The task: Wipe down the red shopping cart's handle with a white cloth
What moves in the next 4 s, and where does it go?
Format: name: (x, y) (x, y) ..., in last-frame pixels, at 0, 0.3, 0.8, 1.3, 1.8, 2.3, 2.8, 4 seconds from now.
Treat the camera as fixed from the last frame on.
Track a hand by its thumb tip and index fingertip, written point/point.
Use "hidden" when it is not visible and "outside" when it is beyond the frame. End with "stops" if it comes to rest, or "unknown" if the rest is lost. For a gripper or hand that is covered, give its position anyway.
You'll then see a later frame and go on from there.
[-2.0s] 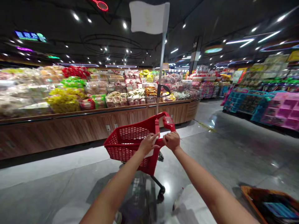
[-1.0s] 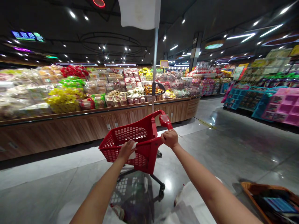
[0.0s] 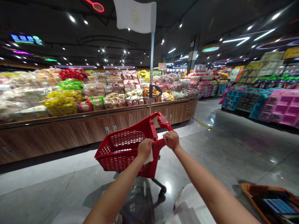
small red shopping cart: (132, 149) (134, 148) (130, 149) (130, 150) (132, 149) (136, 147) (140, 144) (149, 145)
white cloth: (149, 156) (147, 155) (152, 154) (144, 156) (126, 161) (137, 156) (136, 163) (131, 167)
left hand: (151, 139)/(151, 143) (148, 142)/(147, 146) (155, 136)/(154, 140) (144, 139)/(146, 144) (128, 149)/(127, 152) (139, 152)/(140, 146) (136, 158)/(135, 153) (135, 168)/(137, 163)
right hand: (163, 134)/(165, 139) (164, 135)/(166, 139) (159, 135)/(161, 140) (158, 135)/(161, 140) (163, 134)/(164, 137) (154, 148)/(148, 141) (147, 157)/(141, 147) (156, 172)/(153, 165)

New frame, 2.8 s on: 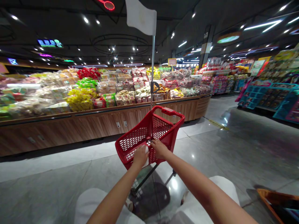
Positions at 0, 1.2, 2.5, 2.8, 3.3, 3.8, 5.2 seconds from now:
small red shopping cart: (149, 139) (158, 141) (162, 142) (161, 137) (159, 138) (155, 139) (147, 138)
white cloth: (146, 157) (141, 161) (157, 157) (157, 158) (162, 168) (151, 165) (148, 152)
left hand: (146, 153)/(145, 148) (145, 162)/(147, 157) (157, 158)/(157, 155) (157, 160)/(156, 156) (168, 165)/(168, 158) (152, 165)/(155, 161) (154, 147)/(151, 147)
right hand: (156, 152)/(151, 143) (165, 167)/(162, 160) (154, 136)/(154, 139) (165, 161)/(159, 148) (167, 166)/(166, 157) (166, 163)/(162, 160) (169, 156)/(172, 157)

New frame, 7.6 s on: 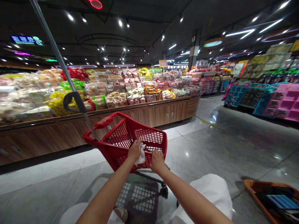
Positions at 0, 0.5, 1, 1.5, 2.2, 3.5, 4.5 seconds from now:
small red shopping cart: (130, 142) (130, 142) (131, 142) (134, 145) (133, 147) (145, 140) (152, 135)
white cloth: (141, 155) (144, 160) (128, 157) (118, 154) (119, 156) (127, 137) (143, 135)
left hand: (140, 146)/(143, 141) (149, 158)/(147, 152) (135, 152)/(132, 149) (121, 148)/(124, 145) (118, 151)/(125, 146) (125, 132)/(131, 129) (146, 129)/(147, 129)
right hand: (152, 162)/(152, 151) (151, 160)/(152, 152) (152, 160)/(153, 151) (161, 153)/(159, 144) (146, 156)/(144, 145) (155, 136)/(155, 134) (157, 134)/(159, 135)

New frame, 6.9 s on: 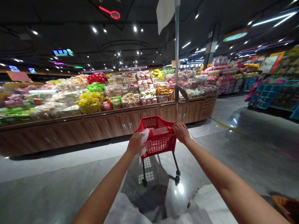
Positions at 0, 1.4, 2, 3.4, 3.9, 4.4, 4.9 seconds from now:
small red shopping cart: (156, 136) (155, 139) (152, 139) (154, 144) (152, 144) (150, 144) (152, 145)
white cloth: (144, 142) (166, 154) (154, 150) (157, 156) (166, 152) (169, 150) (137, 161)
left hand: (147, 144)/(145, 136) (175, 155)/(173, 143) (156, 145)/(154, 143) (156, 148)/(155, 147) (166, 146)/(166, 143) (171, 143)/(169, 140) (136, 154)/(135, 152)
right hand: (174, 129)/(172, 129) (179, 134)/(177, 141) (166, 138)/(167, 142) (178, 136)/(181, 139) (175, 136)/(178, 140) (172, 135)/(174, 138) (178, 133)/(181, 136)

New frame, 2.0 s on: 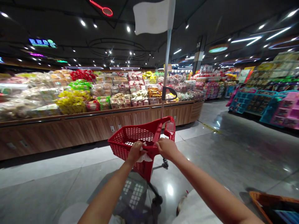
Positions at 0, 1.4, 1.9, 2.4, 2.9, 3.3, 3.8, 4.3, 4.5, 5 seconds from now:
small red shopping cart: (142, 143) (144, 149) (142, 149) (139, 149) (142, 150) (140, 148) (144, 144) (149, 143) (151, 143) (153, 143)
white cloth: (144, 156) (147, 161) (156, 157) (159, 155) (124, 168) (149, 160) (127, 178) (131, 170) (134, 172) (133, 166)
left hand: (147, 149)/(144, 147) (146, 153)/(145, 152) (157, 150)/(156, 147) (161, 147)/(159, 143) (124, 160)/(123, 158) (150, 152)/(150, 147) (132, 168)/(132, 163) (134, 168)/(136, 161) (142, 170)/(142, 162) (139, 166)/(139, 160)
right hand: (156, 142)/(158, 146) (169, 139)/(172, 143) (166, 140)/(169, 143) (163, 139)/(165, 142) (169, 136)/(172, 140) (157, 153)/(152, 145) (157, 152)/(153, 143) (159, 160)/(151, 152) (156, 164)/(150, 155) (151, 171)/(152, 170)

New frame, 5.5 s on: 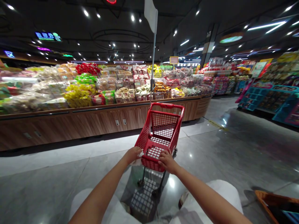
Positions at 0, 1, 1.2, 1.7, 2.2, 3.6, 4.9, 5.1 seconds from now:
small red shopping cart: (158, 139) (148, 135) (147, 136) (148, 136) (150, 134) (150, 135) (151, 136) (148, 138)
white cloth: (137, 159) (143, 162) (148, 162) (142, 161) (149, 160) (150, 162) (158, 159) (162, 161)
left hand: (141, 156)/(143, 153) (150, 157)/(150, 153) (152, 158)/(151, 154) (144, 156)/(144, 153) (150, 151)/(151, 149) (145, 150)/(147, 146) (147, 155)/(148, 157) (144, 155)/(143, 160)
right hand: (158, 161)/(159, 163) (158, 154)/(156, 154) (159, 154)/(157, 155) (149, 142)/(151, 146) (154, 150)/(149, 145) (148, 158)/(148, 155) (151, 160)/(150, 155) (159, 161)/(156, 156)

